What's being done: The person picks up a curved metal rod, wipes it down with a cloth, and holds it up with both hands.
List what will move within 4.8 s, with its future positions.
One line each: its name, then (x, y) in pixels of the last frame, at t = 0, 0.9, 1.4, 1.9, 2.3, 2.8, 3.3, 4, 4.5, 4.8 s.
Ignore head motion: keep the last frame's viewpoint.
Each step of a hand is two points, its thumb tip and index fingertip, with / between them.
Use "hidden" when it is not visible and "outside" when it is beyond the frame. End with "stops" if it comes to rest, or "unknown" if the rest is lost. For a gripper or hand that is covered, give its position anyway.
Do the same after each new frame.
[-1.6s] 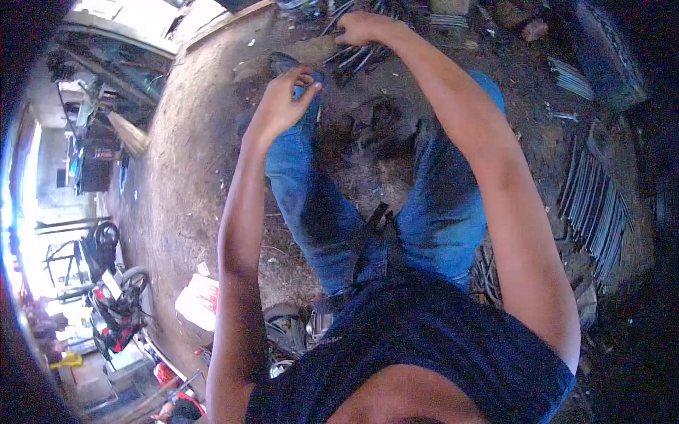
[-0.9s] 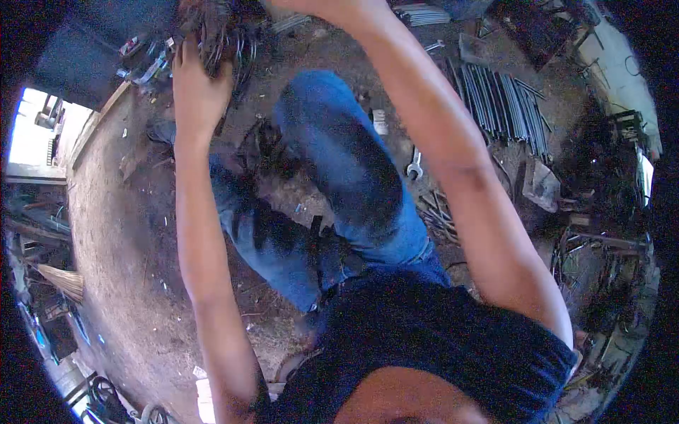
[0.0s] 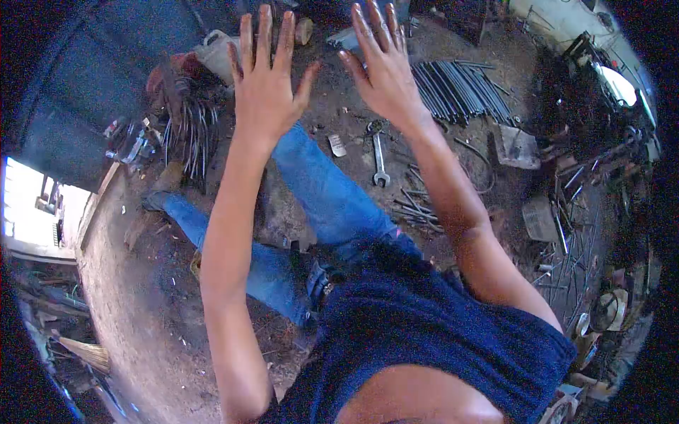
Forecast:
U-shaped metal rod: hidden (492, 182) (492, 182) (488, 189) (488, 180) (436, 96) (226, 148) (177, 222) (148, 206) (129, 192)
left hand: (324, 62)/(298, 9) (422, 155)/(426, 127) (434, 185)/(441, 167) (427, 182)/(432, 165) (419, 169)/(422, 150) (364, 107)/(360, 103) (175, 156)/(177, 142) (91, 184)/(94, 177) (61, 182)/(71, 164) (53, 181)/(61, 163)
right hand: (346, 52)/(358, 3) (449, 148)/(467, 129) (451, 197)/(463, 189) (464, 205)/(460, 213) (484, 169)/(473, 169) (448, 44)/(447, 63) (254, 59)/(229, 85) (181, 59)/(163, 92) (156, 42)/(138, 70) (136, 51)/(125, 76)

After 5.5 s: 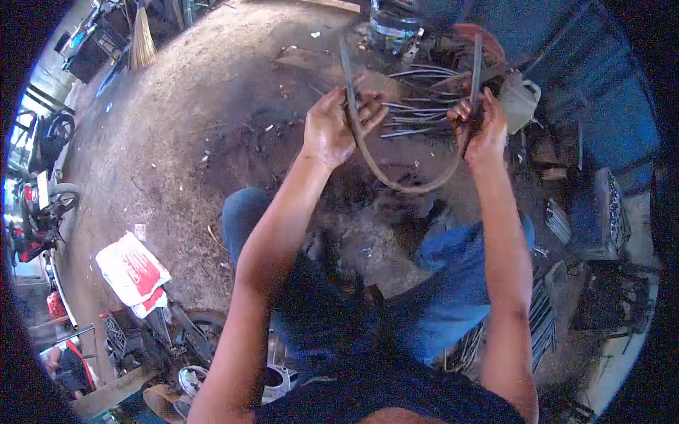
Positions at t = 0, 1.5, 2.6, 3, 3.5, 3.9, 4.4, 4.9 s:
U-shaped metal rod: (412, 190) (378, 178) (363, 181) (363, 183) (413, 205) (441, 169) (364, 141) (370, 144)
left hand: (340, 88)/(364, 77) (426, 167)/(436, 173) (437, 149)/(444, 145) (411, 142)/(414, 145) (398, 137)/(400, 128) (439, 147)/(444, 153) (372, 91)/(369, 111) unknown
right hand: (487, 91)/(468, 89) (498, 104)/(453, 106) (514, 119)/(504, 116) (522, 116)/(480, 111) (511, 121)/(492, 128) (475, 113)/(465, 118) (432, 159)/(428, 166) unknown

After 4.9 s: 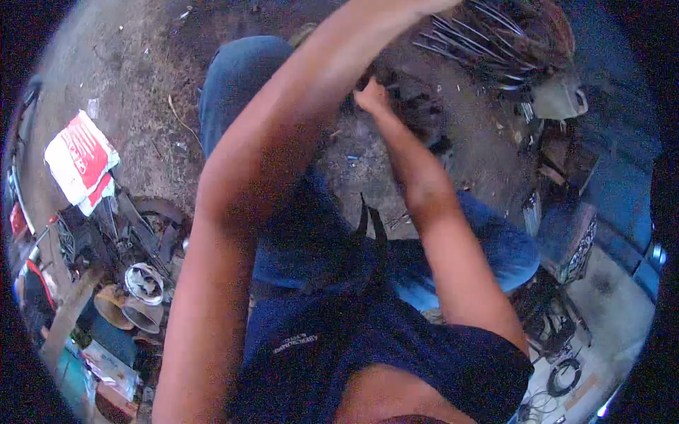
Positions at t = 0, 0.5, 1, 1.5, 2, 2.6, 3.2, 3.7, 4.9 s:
U-shaped metal rod: (462, 62) (474, 74) (486, 88) (529, 130) (518, 102) (516, 101) (519, 104) (517, 106) (505, 101)
dark dirty cloth: (419, 110) (425, 104) (503, 125) (482, 126) (467, 119) (479, 106) (473, 106) (478, 105) (456, 116)

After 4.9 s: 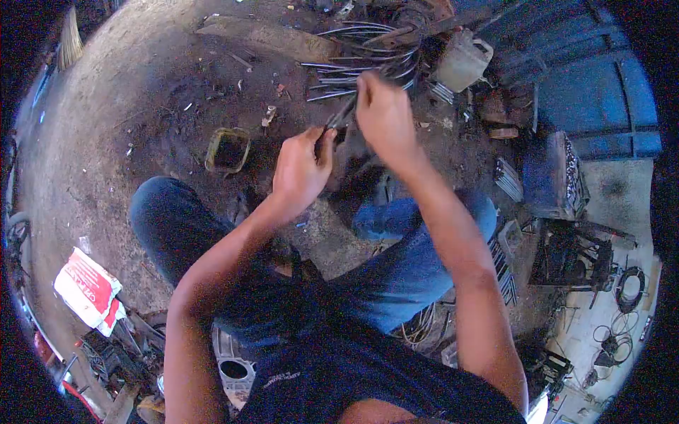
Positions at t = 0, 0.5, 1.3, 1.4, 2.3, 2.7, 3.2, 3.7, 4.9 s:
dark dirty cloth: (355, 146) (362, 141) (360, 133) (351, 145) (344, 159) (358, 137) (349, 152) (347, 149) (361, 134)
left hand: (333, 134)/(325, 139) (331, 141)/(322, 143) (331, 134)/(329, 146) (333, 134)/(331, 146) (329, 131)/(326, 142) (331, 135)/(327, 146) (332, 133)/(327, 143) (331, 131)/(332, 144) (338, 134)/(340, 150)
right hand: (361, 82)/(363, 87) (371, 80)/(371, 80) (371, 73)/(370, 61) (366, 78)/(365, 66) (353, 89)/(351, 79) (364, 79)/(361, 71) (359, 89)/(355, 80) (356, 85)/(353, 75) (385, 77)/(355, 72)

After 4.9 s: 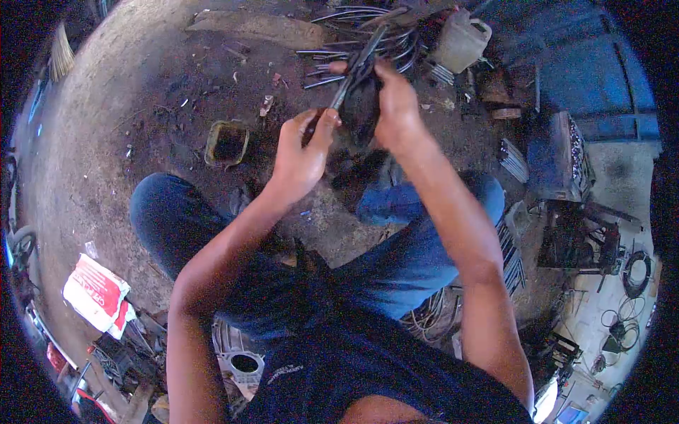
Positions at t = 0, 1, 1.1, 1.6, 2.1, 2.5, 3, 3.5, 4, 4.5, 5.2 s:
U-shaped metal rod: (341, 98) (340, 89) (329, 88) (317, 88) (325, 95) (321, 101) (319, 100) (319, 97) (324, 101) (326, 100) (320, 96)
dark dirty cloth: (360, 114) (357, 117) (342, 132) (350, 107) (338, 143) (337, 151) (332, 154) (330, 155) (343, 129) (346, 113) (328, 135)
left hand: (335, 116)/(338, 131) (331, 106)/(337, 124) (323, 101)/(330, 118) (313, 102)/(321, 110) (317, 114)/(317, 123) (316, 111)/(314, 119) (313, 113)/(312, 120) (312, 111)/(311, 117) (315, 114)/(314, 120) stops
right hand: (380, 55)/(349, 52) (366, 61)/(334, 61) (349, 80)/(329, 82) (366, 60)/(365, 51) (333, 76)/(334, 67) (330, 89)/(330, 79) (331, 100)/(327, 83) (334, 90)/(331, 76) (346, 73)/(345, 57) (352, 64)/(358, 48) (333, 103)/(344, 79)

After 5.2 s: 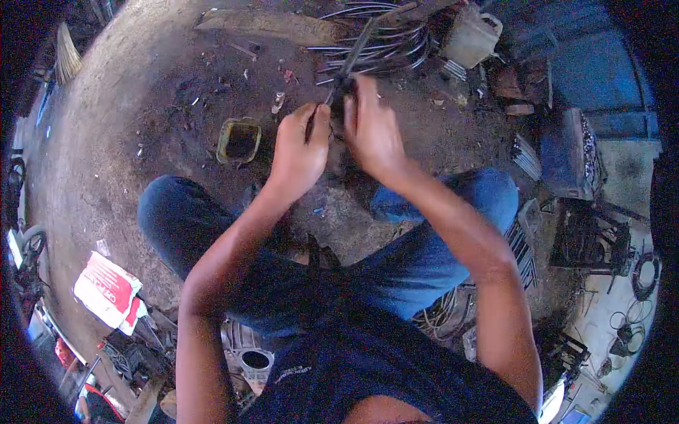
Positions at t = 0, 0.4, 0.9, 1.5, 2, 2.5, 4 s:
U-shaped metal rod: (333, 93) (346, 97) (339, 91) (336, 89) (333, 92) (366, 89) (332, 96)
dark dirty cloth: (342, 132) (373, 92) (361, 116) (355, 123) (351, 120) (389, 102) (339, 146)
left hand: (327, 111)/(330, 120) (335, 114)/(339, 126) (337, 107)/(347, 122) (329, 99)/(336, 121) (328, 102)/(333, 121) (350, 114)/(359, 128) (319, 116)/(318, 123)
right hand: (346, 100)/(357, 76) (383, 46)/(384, 37) (370, 69)/(346, 58) (354, 85)/(339, 74) (356, 83)/(336, 80) (392, 40)/(380, 43) (337, 85)/(340, 81)

